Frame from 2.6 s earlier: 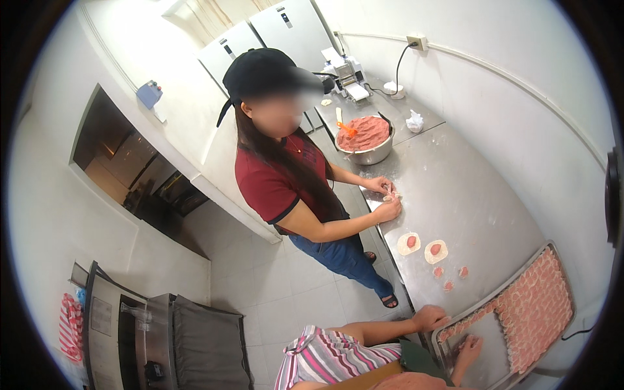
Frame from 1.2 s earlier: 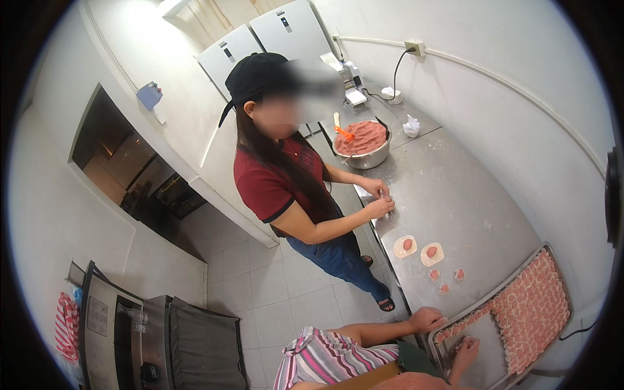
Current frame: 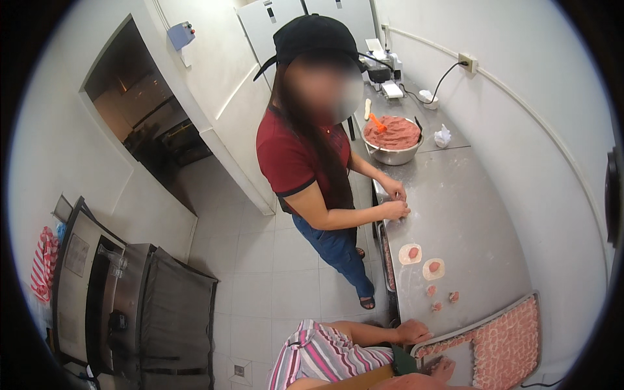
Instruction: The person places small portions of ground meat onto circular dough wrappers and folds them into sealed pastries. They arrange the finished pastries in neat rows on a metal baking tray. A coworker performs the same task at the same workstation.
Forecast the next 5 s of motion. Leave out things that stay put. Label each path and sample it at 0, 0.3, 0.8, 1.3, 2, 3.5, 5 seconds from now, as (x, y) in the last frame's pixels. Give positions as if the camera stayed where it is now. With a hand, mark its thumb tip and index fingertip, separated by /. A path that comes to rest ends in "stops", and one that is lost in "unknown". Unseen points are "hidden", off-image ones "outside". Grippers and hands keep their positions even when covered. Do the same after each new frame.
left hand: (430, 335)/(419, 335) (429, 334)/(418, 335) (428, 332)/(419, 332) (417, 337)/(416, 335) (428, 333)/(418, 333) stops
right hand: (445, 358)/(444, 361) (445, 358)/(444, 361) (444, 357)/(442, 360) (429, 326)/(442, 300) (453, 364)/(450, 365) unknown

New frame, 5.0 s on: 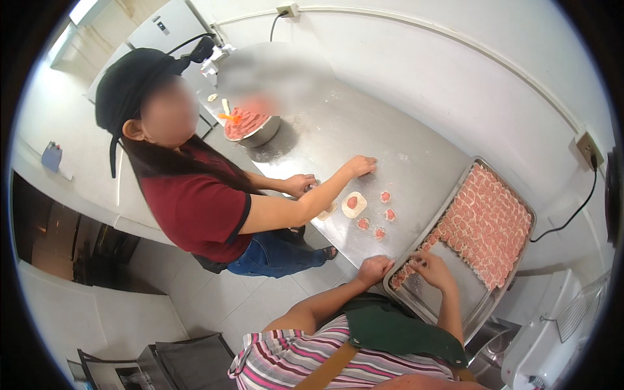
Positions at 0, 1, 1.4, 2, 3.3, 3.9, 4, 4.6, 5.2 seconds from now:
right hand: (413, 265)/(415, 256) (395, 223)/(396, 208) (395, 223)/(398, 209) (395, 224)/(397, 209) (395, 224)/(397, 209) (394, 224)/(397, 209) (395, 224)/(398, 209) (395, 223)/(398, 208) (395, 222)/(397, 215)

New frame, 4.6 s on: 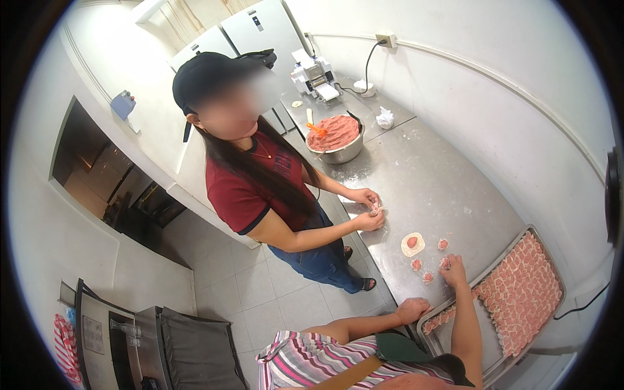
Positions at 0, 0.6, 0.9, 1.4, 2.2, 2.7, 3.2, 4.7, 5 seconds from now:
open-topped meat dumpling: (446, 263) (445, 266) (452, 273) (471, 364) stops
left hand: (432, 308)/(424, 309) (425, 312)/(426, 311) (424, 305)/(417, 308) (437, 283)/(433, 286) (443, 268)/(446, 269) (435, 265)/(441, 257) (427, 299)/(424, 304) (436, 300)/(433, 305) (495, 350)/(504, 346)
right hand: (441, 272)/(448, 258) (442, 271)/(446, 264) (445, 278)/(450, 271) (466, 366)/(473, 363) (499, 269)/(483, 262) (457, 309)/(463, 299) (465, 321)/(476, 307) (474, 367)/(492, 358) (460, 366)/(472, 359)

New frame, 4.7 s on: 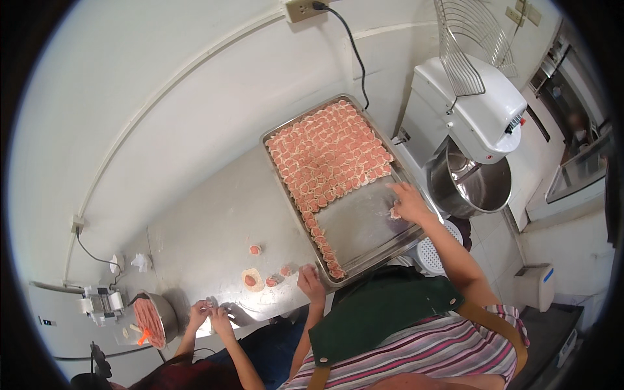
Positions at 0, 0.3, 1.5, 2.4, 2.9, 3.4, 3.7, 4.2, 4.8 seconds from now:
open-topped meat dumpling: (395, 213) (390, 214) (388, 167) stops
open-topped meat dumpling: (286, 271) (286, 271) (286, 271) (286, 271) (286, 271) (283, 269) (311, 230) hidden hidden
left hand: (310, 263)/(317, 264) (378, 188)/(376, 177) (385, 173)/(384, 165) (376, 182)/(381, 181) (355, 224)/(357, 216) (294, 297)/(293, 292) (286, 305)/(286, 301) (276, 296)/(277, 292) (310, 275)/(308, 272)
right hand: (396, 207)/(389, 187) (392, 223)/(387, 209) (395, 182)/(393, 170) (395, 192)/(392, 183) (377, 217)/(372, 211) (294, 271)/(283, 266) (313, 235)/(308, 228) (327, 215)/(322, 206) (327, 220)/(320, 212)

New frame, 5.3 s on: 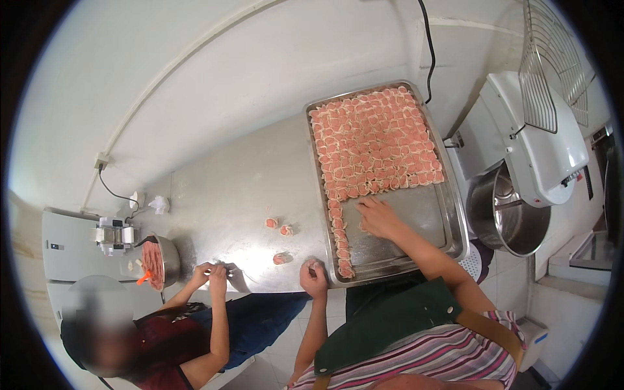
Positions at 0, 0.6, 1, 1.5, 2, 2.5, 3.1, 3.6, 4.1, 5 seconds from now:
open-topped meat dumpling: hidden (365, 226) (365, 226) (365, 226) (365, 226) (365, 226) (350, 203) (343, 207) stops
open-topped meat dumpling: hidden hidden hidden hidden hidden (292, 246) (292, 246) (292, 246) (294, 241) (356, 204)
left hand: (315, 263)/(314, 261) (315, 264)/(314, 262) (316, 263)/(313, 261) (317, 263)/(315, 261) (317, 262)/(315, 260) (323, 263)/(320, 258) (327, 265)/(326, 261) stops
right hand: (362, 217)/(357, 204) (384, 214)/(377, 201) (397, 207)/(391, 193) (416, 209)/(411, 193) (427, 200)/(424, 186) (391, 222)/(388, 209) (354, 203)/(356, 194) (357, 205)/(362, 196) (303, 246)/(298, 238) (348, 215)/(349, 203)

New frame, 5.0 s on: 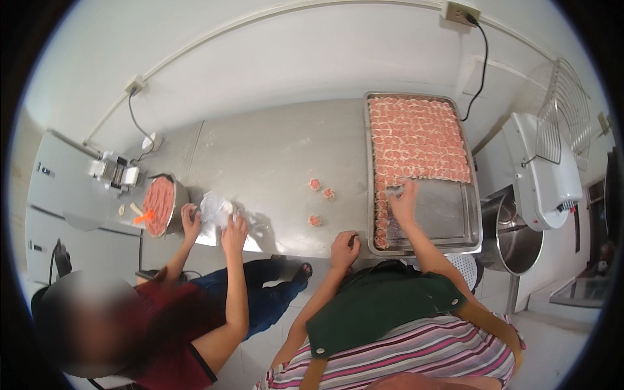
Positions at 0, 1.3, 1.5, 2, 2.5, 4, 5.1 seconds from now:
open-topped meat dumpling: (315, 220) (395, 222) (417, 222) (417, 186) (414, 180) hidden hidden
open-topped meat dumpling: (329, 194) (440, 201) (438, 212) hidden hidden hidden hidden
left hand: (356, 239)/(355, 235) (391, 227)/(395, 216) (413, 226)/(419, 215) (315, 238)/(308, 227) (316, 249)/(310, 239) (323, 249)/(318, 240) (329, 165)/(328, 154)
right hand: (387, 193)/(391, 183) (428, 205)/(436, 194) (427, 221)/(431, 207) (413, 192)/(419, 184) (366, 194)/(363, 180) (413, 208)/(415, 198) (350, 227)/(373, 217)

